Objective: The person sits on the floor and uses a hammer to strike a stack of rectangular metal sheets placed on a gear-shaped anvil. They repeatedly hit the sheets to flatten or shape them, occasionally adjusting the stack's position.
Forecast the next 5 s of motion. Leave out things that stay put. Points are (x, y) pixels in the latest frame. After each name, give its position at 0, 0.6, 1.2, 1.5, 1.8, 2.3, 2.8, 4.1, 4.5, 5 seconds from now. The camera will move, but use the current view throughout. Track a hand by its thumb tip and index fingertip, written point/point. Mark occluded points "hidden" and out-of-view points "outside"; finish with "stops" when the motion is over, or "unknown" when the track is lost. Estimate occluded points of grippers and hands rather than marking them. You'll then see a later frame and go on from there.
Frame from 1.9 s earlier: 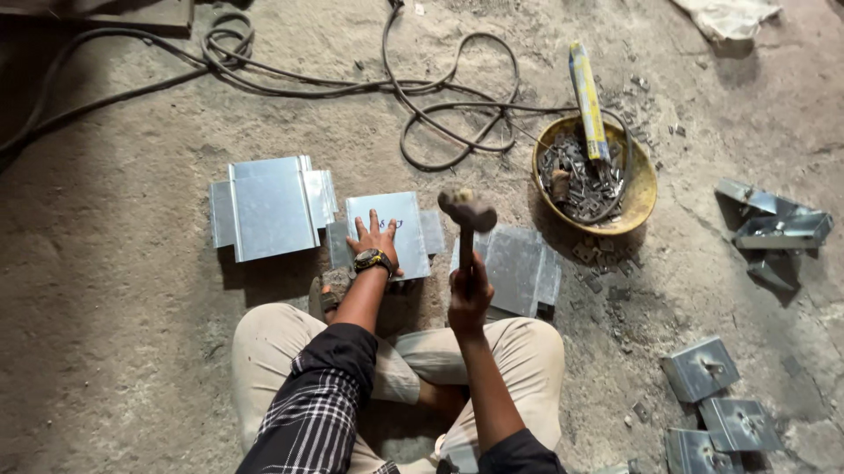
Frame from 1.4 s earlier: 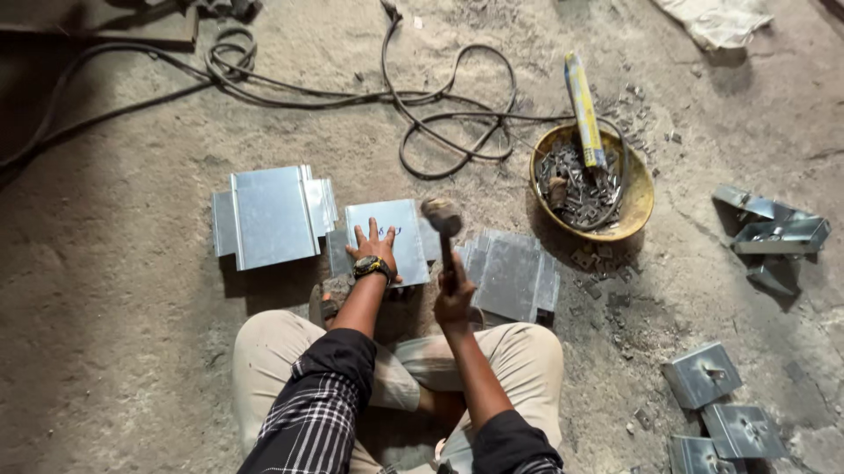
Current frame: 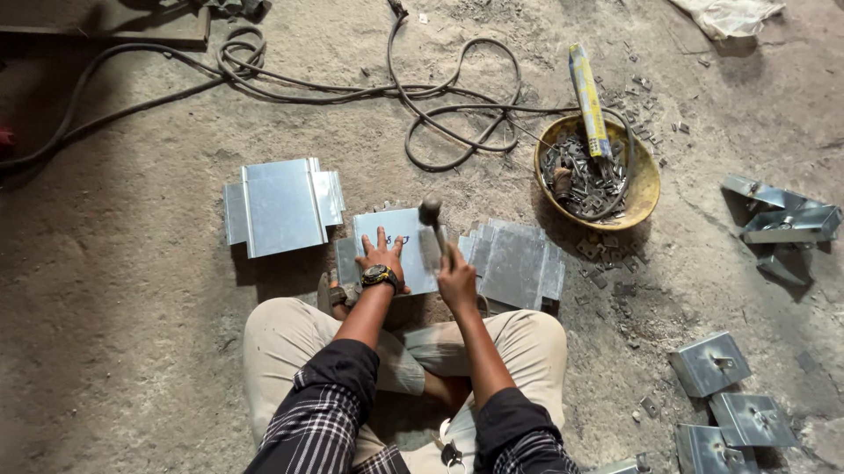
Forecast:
hammer: (439, 237) (458, 210) (438, 226) (441, 220) (457, 228) (450, 226) (444, 228) (456, 256) (464, 229) (455, 230)
right hand: (449, 265)/(451, 247) (454, 242)/(461, 222) (447, 243)/(448, 228) (449, 238)/(449, 228) (462, 259)/(464, 237) (458, 249)/(461, 228) (447, 255)/(450, 243) (459, 275)/(462, 266) (469, 263)/(468, 248) (458, 263)/(456, 256)

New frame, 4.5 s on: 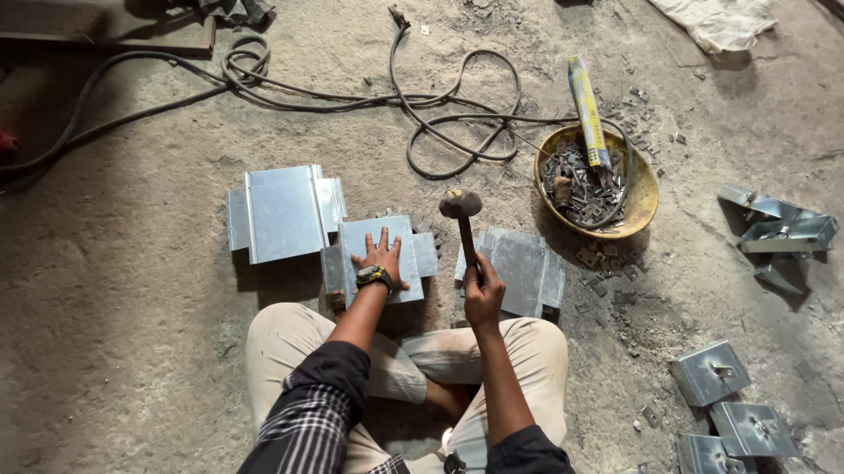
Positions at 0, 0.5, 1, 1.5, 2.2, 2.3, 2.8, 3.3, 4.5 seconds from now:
hammer: (466, 233) (457, 233) (468, 244) (465, 247) (460, 263) (460, 256) (472, 283) (458, 292) (459, 290)
notched metal sheet with handwritten marking: (380, 261) (379, 254) (380, 252) (379, 247) (380, 248) (379, 245) (382, 245) (382, 243) (390, 255)
left hand: (410, 291)/(399, 234) (410, 283)/(395, 229) (411, 278)/(396, 225) (410, 273)/(395, 222) (414, 267)/(394, 217) (415, 266)/(395, 217) (414, 264)/(383, 221) (361, 264)/(330, 262) (413, 285)/(425, 299)
right hand: (470, 267)/(470, 252) (460, 267)/(457, 260) (471, 280)/(471, 265) (463, 283)/(467, 267) (463, 287)/(468, 273) (461, 286)/(468, 269) (469, 293)/(477, 288) (463, 310)/(471, 308) (462, 311)/(469, 309)

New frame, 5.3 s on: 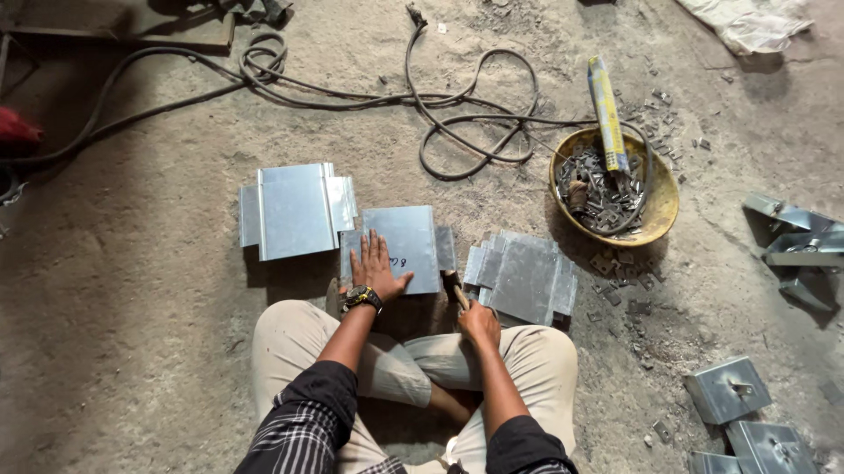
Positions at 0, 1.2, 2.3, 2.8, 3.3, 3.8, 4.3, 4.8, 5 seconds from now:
hammer: (459, 292) (445, 219) (485, 233) (470, 229) (461, 240) (455, 248) (449, 248) (455, 250) (468, 240)
notched metal sheet with handwritten marking: (400, 250) (392, 259) (398, 249) (397, 245) (398, 242) (399, 241) (398, 238) (401, 235) (401, 231)
left hand: (411, 275)/(379, 237) (409, 248)/(395, 219) (409, 238)/(400, 212) (406, 237)/(401, 211) (410, 230)/(403, 208) (412, 228)/(405, 206) (411, 228)/(406, 205) (412, 224)/(410, 201) (409, 219)/(403, 197)
right hand: (462, 310)/(470, 306) (451, 249)/(452, 234) (478, 269)/(479, 256) (466, 266)/(463, 263) (461, 265)/(460, 276) (445, 268)/(450, 278) (452, 264)/(451, 268) (451, 263)/(449, 262) (469, 274)/(461, 281)

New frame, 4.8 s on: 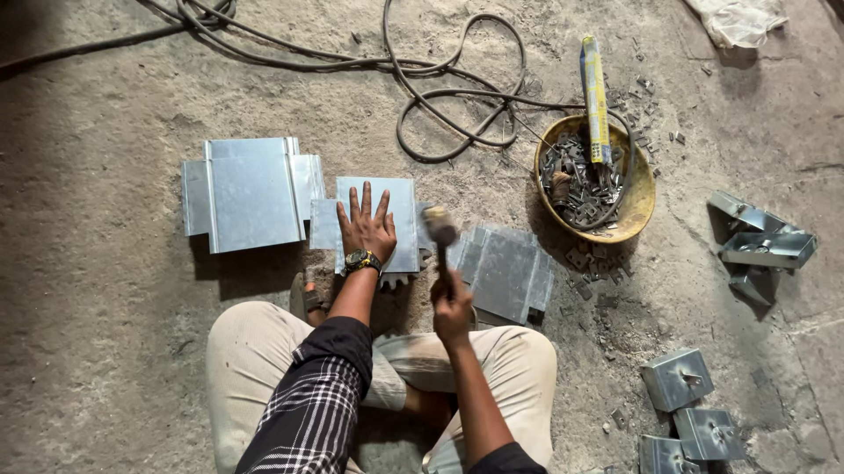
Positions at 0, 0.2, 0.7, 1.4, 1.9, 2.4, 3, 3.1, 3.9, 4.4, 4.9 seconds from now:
hammer: (442, 254) (456, 242) (447, 252) (437, 259) (432, 263) (440, 275) (433, 279) (430, 275) (462, 255) (456, 256) (456, 262)
left hand: (389, 214)/(386, 187) (386, 208)/(379, 182) (382, 204)/(371, 178) (383, 206)/(370, 181) (383, 206)/(369, 180) (381, 206)/(366, 180) (383, 208)/(369, 181) (383, 210)/(371, 183) (387, 228)/(380, 200) stops
right hand: (439, 270)/(435, 266) (456, 281)/(445, 285) (443, 285)/(445, 280) (447, 286)/(444, 280) (446, 296)/(447, 288) (445, 301)/(444, 295) (442, 304)/(443, 295) (442, 303)/(445, 295) (459, 287)/(455, 274) (454, 292)/(452, 275) (457, 297)/(452, 282)

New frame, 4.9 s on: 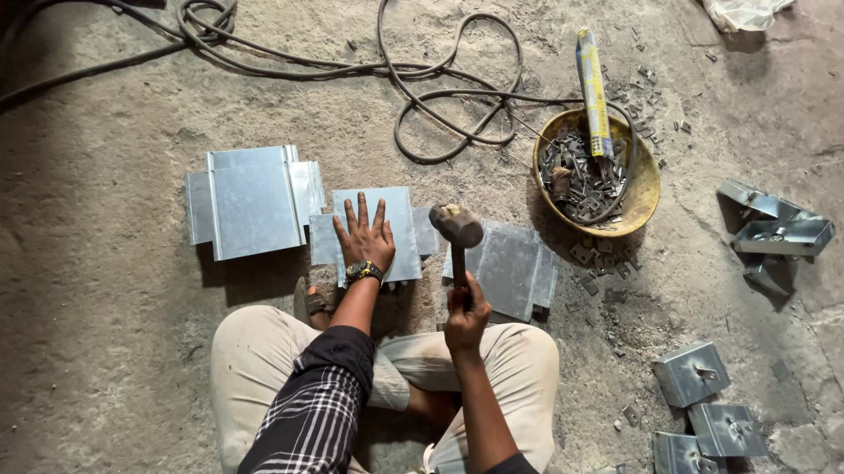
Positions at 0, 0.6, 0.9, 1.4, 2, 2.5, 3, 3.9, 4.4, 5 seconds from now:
hammer: (458, 257) (476, 236) (436, 239) (433, 247) (456, 243) (465, 250) (443, 256) (454, 234) (437, 260) (434, 259)
notched metal sheet with handwritten marking: (376, 236) (381, 237) (383, 250) (380, 252) (380, 250) (378, 244) (377, 233) (379, 273) stops
left hand: (386, 222)/(381, 197) (393, 237)/(387, 212) (394, 240)/(389, 213) (391, 239)/(388, 213) (390, 242)/(385, 215) (390, 230)/(386, 205) (389, 223)/(386, 198) (390, 263)/(387, 237) stops
right hand: (459, 291)/(455, 276) (480, 286)/(470, 274) (449, 268)/(445, 258) (445, 276)/(444, 269) (454, 281)/(448, 277) (461, 281)/(457, 269) (450, 284)/(446, 277) (457, 271)/(452, 256) (448, 279)/(448, 271) (439, 290)/(437, 285)

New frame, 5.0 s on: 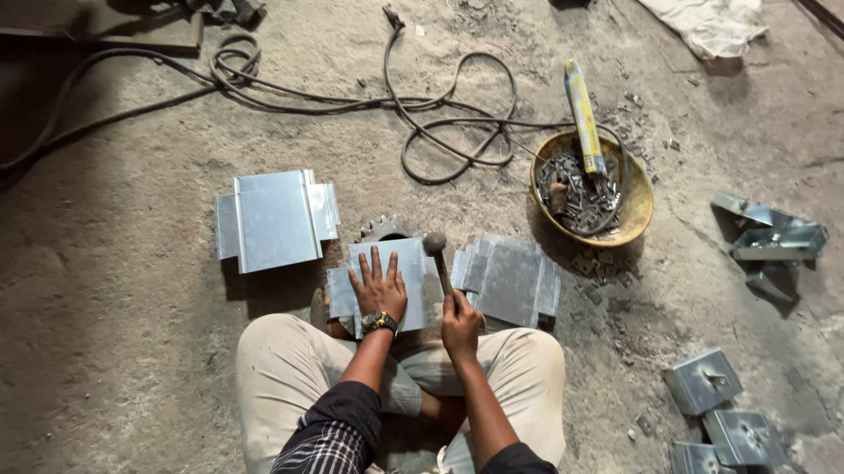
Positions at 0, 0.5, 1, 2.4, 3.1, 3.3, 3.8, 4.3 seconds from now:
hammer: (442, 270) (445, 257) (447, 263) (443, 265) (449, 259) (468, 262) (455, 264) (443, 268)
notched metal sheet with handwritten marking: (388, 286) (379, 270) (372, 260) (375, 269) (370, 259) (369, 255) (368, 251) (369, 247)
left hand: (399, 275)/(394, 251) (384, 257)/(379, 236) (378, 243)/(373, 221) (381, 256)/(376, 234) (377, 248)/(370, 225) (376, 242)/(369, 220) stops
right hand: (447, 298)/(446, 295) (455, 291)/(449, 280) (458, 278)/(456, 274) (450, 294)/(447, 285) (457, 289)/(456, 275) (469, 298)/(468, 277) (459, 289)/(456, 271) (444, 298)/(452, 289)

